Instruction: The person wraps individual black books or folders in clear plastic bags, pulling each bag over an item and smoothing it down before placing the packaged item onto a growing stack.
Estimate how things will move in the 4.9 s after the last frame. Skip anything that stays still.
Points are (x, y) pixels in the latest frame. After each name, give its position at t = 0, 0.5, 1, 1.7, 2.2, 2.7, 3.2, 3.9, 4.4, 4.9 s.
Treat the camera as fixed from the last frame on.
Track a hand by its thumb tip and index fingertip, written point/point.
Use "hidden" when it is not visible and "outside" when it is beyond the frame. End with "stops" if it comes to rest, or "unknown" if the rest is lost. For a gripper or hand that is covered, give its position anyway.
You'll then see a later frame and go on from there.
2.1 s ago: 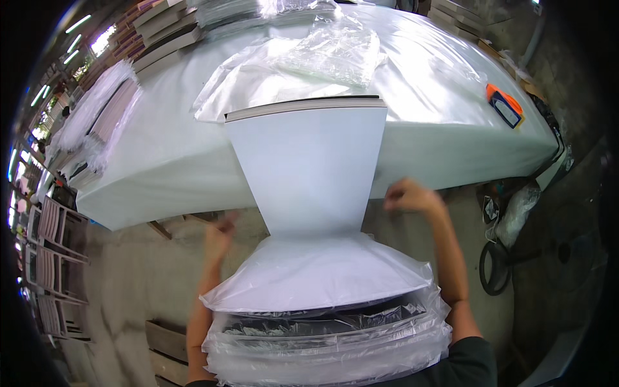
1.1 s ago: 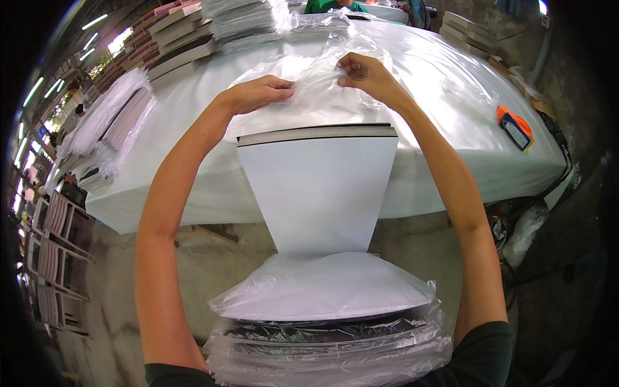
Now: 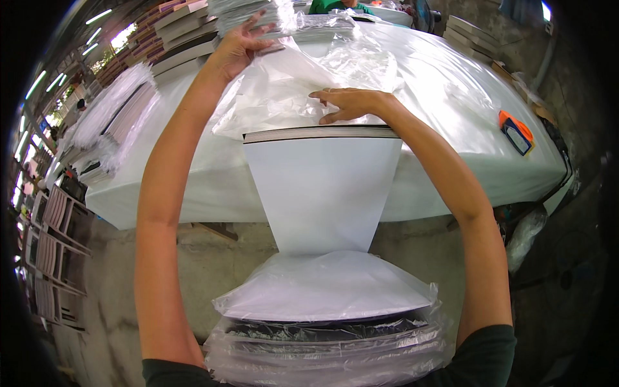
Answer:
black and white folder: (323, 192) (323, 192) (323, 192) (323, 192) (323, 192) (323, 192) (323, 192) (320, 221) (327, 217) (325, 241)
clear plastic bag: (276, 82) (226, 49) (307, 207) (336, 249) (327, 237) (255, 254) (294, 224) (319, 224) (328, 213) (325, 239)
crumpled clear plastic wrapper: (358, 64) (343, 76) (354, 82) stops
left hand: (270, 41)/(271, 12) (256, 72)/(255, 18) (346, 209)/(354, 159) (261, 166)/(294, 144) (302, 226)/(316, 203) (245, 254)/(264, 241) (236, 227)/(246, 208) (235, 193)/(248, 183) (251, 212)/(262, 201) (266, 246)/(267, 237)
right hand: (320, 123)/(312, 96) (347, 85)/(351, 77) (360, 219)/(362, 200) (347, 232)/(353, 229) (351, 205)/(357, 210) (334, 265)/(318, 246) (409, 207)/(394, 194) (408, 194)/(402, 190) (432, 178)/(413, 153) (375, 241)/(374, 233)

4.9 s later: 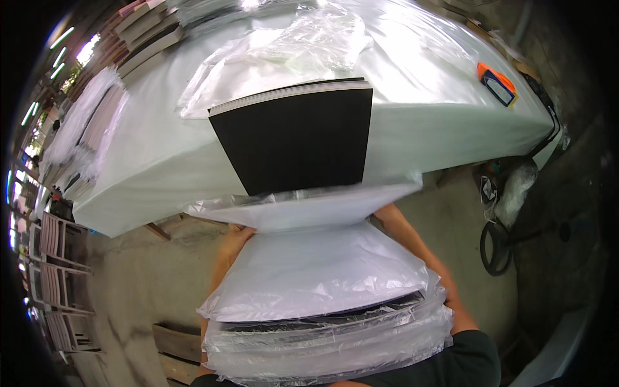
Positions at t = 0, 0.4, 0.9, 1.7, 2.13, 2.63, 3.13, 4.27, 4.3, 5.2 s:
black and white folder: (309, 209) (308, 270) stops
clear plastic bag: (309, 207) (306, 273) stops
black and white folder: (298, 141) (298, 141) (298, 141) (298, 141) (298, 141) (298, 141) (298, 141) (298, 141) (298, 141) (299, 164)
clear plastic bag: hidden hidden (256, 64) (231, 136) (299, 191) (284, 200) (277, 195) (256, 200) (249, 213) (284, 150)
crumpled clear plastic wrapper: (319, 41) (316, 38) (312, 36) (306, 28) hidden hidden hidden hidden hidden hidden
left hand: (253, 224)/(252, 215) (187, 146)/(183, 124) (272, 57)/(275, 70) (287, 168)/(299, 158) (292, 147)/(321, 161) (289, 155)/(312, 168) (279, 156)/(302, 163) (151, 164)/(173, 127) (151, 164)/(174, 125) (194, 143)/(180, 115)
right hand: (361, 203)/(359, 195) (389, 87)/(388, 92) (301, 24)/(304, 28) (319, 27)/(318, 20) (313, 170)/(296, 162) (302, 187)/(290, 174) (300, 180)/(294, 174) (313, 224)/(306, 232) (313, 222)/(308, 228) (377, 126)/(367, 94)

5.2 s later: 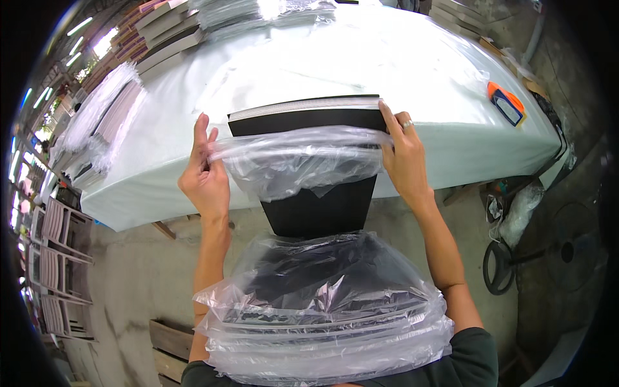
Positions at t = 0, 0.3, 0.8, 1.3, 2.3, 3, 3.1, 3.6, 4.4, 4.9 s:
black and white folder: (313, 174) (308, 197) (314, 202) (314, 268) stops
clear plastic bag: (302, 160) (305, 188) (315, 201) (314, 270) stops
clear plastic bag: hidden hidden hidden hidden (287, 73) (268, 70) (257, 67) (194, 108) (275, 168) (284, 196)
crumpled clear plastic wrapper: hidden hidden hidden (336, 53) (333, 46) (342, 39) (342, 39) (334, 49) stops
left hand: (212, 145)/(201, 117) (214, 153)/(208, 121) (265, 232)/(272, 221) (199, 150)/(197, 134) (281, 71)/(284, 66) (258, 41)/(264, 28) (234, 27)/(243, 18) (256, 127)/(270, 105) (296, 146)/(294, 109) (296, 162)/(286, 98)
right hand: (389, 142)/(381, 110) (404, 156)/(397, 142) (366, 212)/(364, 202) (410, 97)/(407, 102) (321, 29)/(323, 26) (311, 92)/(302, 80) (313, 100)/(304, 85) (314, 70)/(309, 59) (328, 157)/(335, 109) (328, 153)/(334, 116)

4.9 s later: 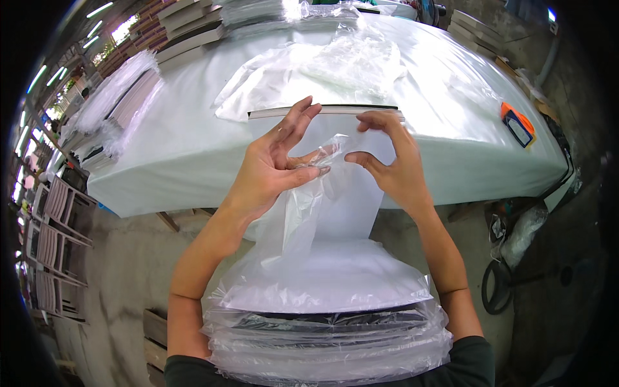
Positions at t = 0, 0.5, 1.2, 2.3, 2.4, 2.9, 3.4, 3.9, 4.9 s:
clear plastic bag: (302, 198) (306, 201) (310, 191) (322, 190) (318, 191) (317, 186) (322, 197) (318, 197) (310, 201)
left hand: (317, 166)/(312, 102) (324, 169)/(311, 100) (274, 152)/(255, 90) (323, 176)/(330, 167) (324, 176)/(331, 164) (323, 177)/(324, 151) (318, 169)/(319, 143) (323, 171)/(336, 158) (323, 180)/(326, 156)
right hand: (348, 160)/(357, 125) (336, 184)/(341, 171) (369, 166)/(368, 159) (357, 168)/(363, 144) (349, 182)/(351, 165) (341, 190)/(342, 179) (347, 185)/(350, 150) (343, 187)/(343, 182) (347, 203)/(349, 200)

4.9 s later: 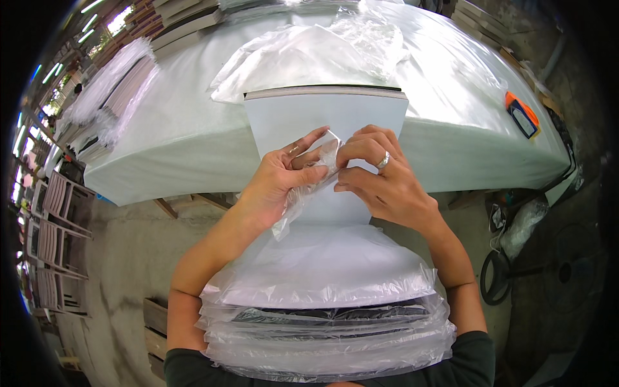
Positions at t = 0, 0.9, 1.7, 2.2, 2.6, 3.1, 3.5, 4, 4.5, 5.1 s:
black and white folder: (319, 121) (319, 121) (319, 121) (319, 121) (319, 121) (319, 121) (328, 175) (326, 190) (326, 226) (332, 262)
clear plastic bag: (309, 184) (342, 189) (274, 196) (279, 208) (306, 160) (331, 180) (334, 165) (322, 188) (325, 225) (330, 264)
left hand: (324, 162)/(327, 138) (344, 191)/(344, 153) (269, 166)/(271, 164) (237, 186)/(248, 177) (230, 171)/(240, 147) (250, 151)/(251, 115) (226, 132)/(213, 95) (272, 204)/(273, 198) (276, 228)/(282, 222) (305, 48)/(295, 11)
right hand: (348, 187)/(351, 183) (359, 154)/(370, 150) (336, 179)/(313, 183) (367, 219)/(352, 222) (403, 199)/(371, 208) (397, 158)/(394, 129) (421, 151)/(420, 119) (382, 181)/(377, 173) (370, 211)/(370, 213) (342, 64)/(332, 51)

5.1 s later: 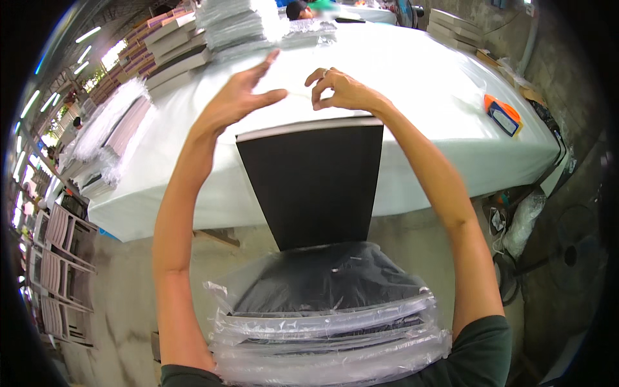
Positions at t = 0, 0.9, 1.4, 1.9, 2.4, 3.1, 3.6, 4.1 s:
clear plastic bag: hidden (288, 94) (288, 93) (294, 93) (239, 62) (309, 195) (300, 213) (322, 229)
crumpled clear plastic wrapper: (334, 77) (339, 71) (341, 70) (346, 71) (333, 78) hidden hidden hidden
left hand: (285, 91)/(274, 54) (291, 90)/(290, 74) (304, 88)/(289, 68) (314, 84)/(304, 81) (214, 19)/(229, 18) (309, 163)/(328, 142) (312, 180)/(314, 144) (318, 184)/(317, 156)
right hand: (322, 100)/(312, 88) (336, 55)/(335, 59) (345, 54)/(344, 57) (356, 52)/(353, 52) (327, 101)/(332, 93) (334, 188)/(326, 172) (326, 203)/(316, 187) (350, 167)/(361, 161)

